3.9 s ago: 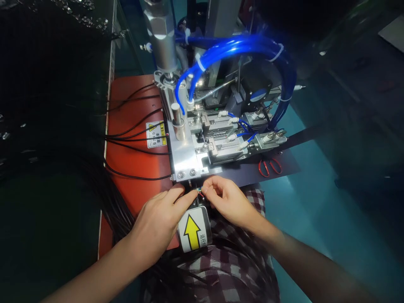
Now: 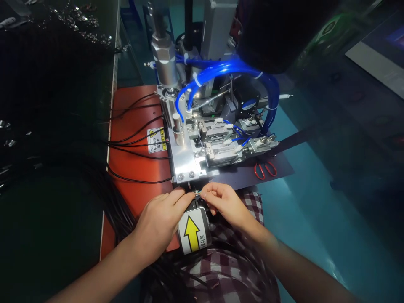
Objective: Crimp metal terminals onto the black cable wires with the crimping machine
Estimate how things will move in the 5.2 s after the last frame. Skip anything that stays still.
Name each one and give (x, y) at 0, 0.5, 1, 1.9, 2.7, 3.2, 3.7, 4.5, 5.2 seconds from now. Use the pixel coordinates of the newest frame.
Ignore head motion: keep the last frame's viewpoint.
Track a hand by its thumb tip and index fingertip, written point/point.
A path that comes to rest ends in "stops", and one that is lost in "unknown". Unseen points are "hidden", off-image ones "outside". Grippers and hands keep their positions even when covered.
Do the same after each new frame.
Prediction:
black cable with stripped wire ends: (194, 194) (191, 194) (190, 196) (192, 196) (177, 205) (160, 229) (166, 211) (188, 198) (192, 197)
left hand: (182, 202)/(194, 196) (182, 203)/(190, 198) (181, 203)/(189, 198) (181, 203)/(191, 198) (169, 215)/(169, 201) (143, 234)/(141, 238) (128, 220)/(152, 209) (163, 226)/(184, 197) (175, 218)/(190, 195)

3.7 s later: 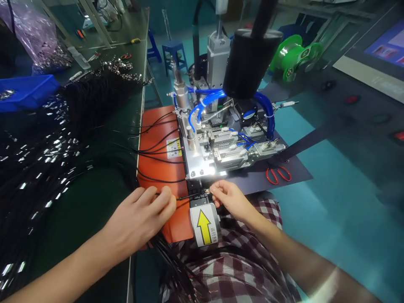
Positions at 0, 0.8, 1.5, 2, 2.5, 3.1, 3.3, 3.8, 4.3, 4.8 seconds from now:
black cable with stripped wire ends: (183, 198) (198, 193) (202, 191) (206, 191) (206, 190) (207, 191) (199, 193) (187, 197) (168, 185) (168, 185)
left hand: (155, 205)/(172, 201) (180, 216)/(197, 193) (190, 210)/(202, 191) (198, 203)/(208, 192) (198, 204)/(208, 192) (198, 202)/(207, 192) (186, 210)/(195, 194) (177, 221)/(182, 197) (176, 203)/(179, 185) (173, 239)/(185, 238)
right hand: (209, 187)/(213, 193) (210, 185)/(213, 193) (211, 184)/(214, 194) (211, 186)/(214, 193) (210, 183)/(215, 192) (209, 184)/(214, 192) (210, 185)/(214, 193) (220, 180)/(216, 192) (232, 188)/(230, 198) (240, 195)/(239, 205)

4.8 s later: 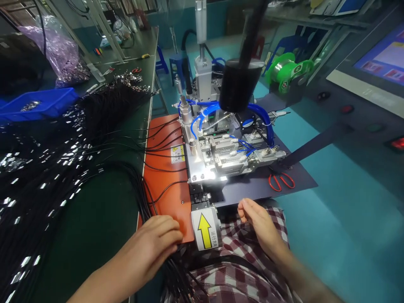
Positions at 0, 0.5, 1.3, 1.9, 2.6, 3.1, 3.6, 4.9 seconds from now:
black cable with stripped wire ends: hidden hidden hidden (163, 241) (186, 219) (207, 209) (201, 205) (205, 209)
left hand: (175, 239)/(187, 239) (176, 243)/(179, 252) (172, 256)/(179, 254) (148, 229)/(154, 240) (168, 220)/(174, 215) (207, 210)/(208, 224) (201, 200)/(204, 217) (209, 209)/(207, 217)
right hand: (241, 199)/(241, 210) (234, 209)/(234, 224) (229, 210)/(229, 226) (218, 224)/(222, 242) (214, 220)/(208, 223) (229, 202)/(220, 202) (213, 199)/(210, 201) (207, 203)/(208, 210)

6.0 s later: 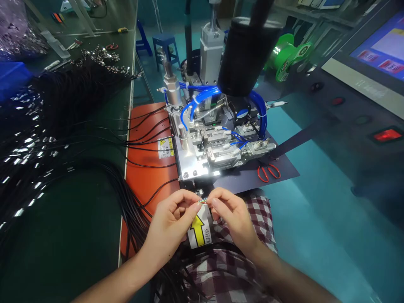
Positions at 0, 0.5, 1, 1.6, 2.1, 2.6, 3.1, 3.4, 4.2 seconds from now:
left hand: (205, 203)/(201, 206) (203, 204)/(200, 207) (205, 205)/(201, 207) (203, 204)/(200, 206) (203, 204)/(197, 204) (195, 197)/(194, 204) (200, 202)/(198, 204) (200, 201)/(197, 204) (195, 202)/(192, 200)
right hand: (210, 199)/(209, 207) (206, 199)/(209, 204) (206, 198)/(209, 206) (205, 201)/(206, 204) (203, 204)/(205, 207) (200, 204)/(202, 208) (201, 204)/(203, 207) (201, 205)/(203, 209) (204, 202)/(204, 208)

